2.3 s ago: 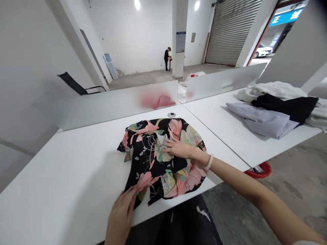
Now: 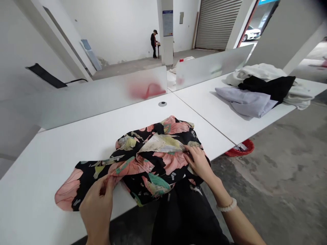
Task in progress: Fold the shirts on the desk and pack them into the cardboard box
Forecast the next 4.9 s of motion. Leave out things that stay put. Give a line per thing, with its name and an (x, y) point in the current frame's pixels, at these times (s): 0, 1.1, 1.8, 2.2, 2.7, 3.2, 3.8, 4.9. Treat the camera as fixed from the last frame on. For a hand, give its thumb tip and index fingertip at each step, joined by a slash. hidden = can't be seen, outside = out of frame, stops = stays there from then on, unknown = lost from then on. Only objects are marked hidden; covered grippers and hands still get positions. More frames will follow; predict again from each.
black floral shirt: (151, 160) (156, 155) (174, 128) (174, 132) (174, 138) (136, 158) (138, 173) (145, 183)
left hand: (110, 178)/(110, 177) (130, 153)/(131, 144) (118, 188)/(119, 178) (190, 181)/(182, 168) (167, 171)/(169, 166) (80, 166)/(77, 162) (119, 194)/(119, 191) (157, 159)/(157, 158)
right hand: (185, 154)/(182, 149) (152, 146)/(145, 140) (169, 125)/(167, 121) unknown

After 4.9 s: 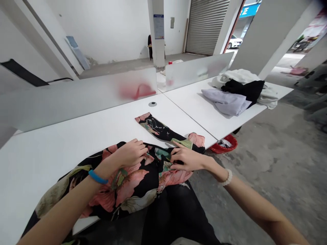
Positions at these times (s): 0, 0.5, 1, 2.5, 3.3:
black floral shirt: (133, 178) (121, 211) (126, 155) (133, 156) (139, 161)
right hand: (171, 167)/(175, 168) (213, 160)/(228, 168) (124, 43)/(114, 20) unknown

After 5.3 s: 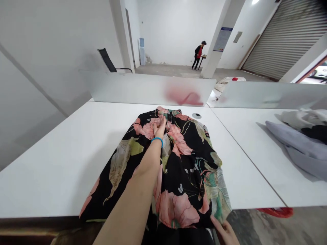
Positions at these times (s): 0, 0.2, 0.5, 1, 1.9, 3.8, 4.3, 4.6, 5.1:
black floral shirt: (169, 170) (167, 173) (166, 173) (156, 169) (159, 162) (161, 159) (156, 153) (151, 153) (161, 152)
right hand: (212, 216)/(205, 213) (259, 220)/(255, 222) (264, 219)/(262, 225) unknown

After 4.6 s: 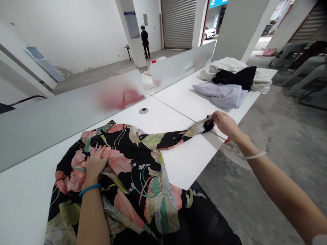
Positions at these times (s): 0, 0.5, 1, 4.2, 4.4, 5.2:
black floral shirt: (118, 184) (118, 182) (124, 187) (136, 171) (129, 179) (134, 173)
left hand: (108, 151)/(106, 145) (112, 150)/(109, 143) (129, 227)/(126, 208) unknown

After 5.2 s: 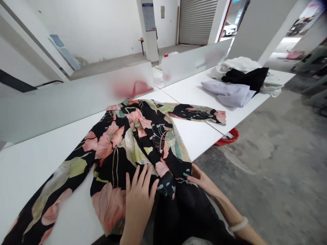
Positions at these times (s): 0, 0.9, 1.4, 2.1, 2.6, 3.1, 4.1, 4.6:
black floral shirt: (138, 150) (145, 149) (144, 149) (144, 149) (141, 152) (143, 149) (143, 156) (146, 152)
left hand: (156, 183)/(153, 169) (145, 184)/(147, 177) (126, 178)/(127, 189) (146, 188)/(142, 172) (123, 195)/(130, 179) (147, 199)/(154, 189) unknown
right hand: (190, 176)/(186, 168) (210, 158)/(206, 146) (175, 180)/(163, 179) (186, 155)/(178, 154) (178, 159)/(169, 157) (164, 189)/(160, 184) (163, 180)/(155, 178) (165, 172)/(161, 160)

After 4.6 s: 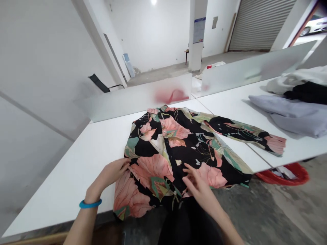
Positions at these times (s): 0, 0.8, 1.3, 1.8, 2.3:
black floral shirt: (171, 153) (168, 157) (167, 154) (164, 152) (165, 153)
left hand: (130, 163)/(132, 163) (144, 153)/(150, 152) (132, 146)/(136, 146) (165, 167)/(167, 158) (185, 179)/(184, 165)
right hand: (184, 178)/(183, 165) (169, 138)/(172, 136) (188, 169)/(183, 166) (278, 145)/(285, 144) unknown

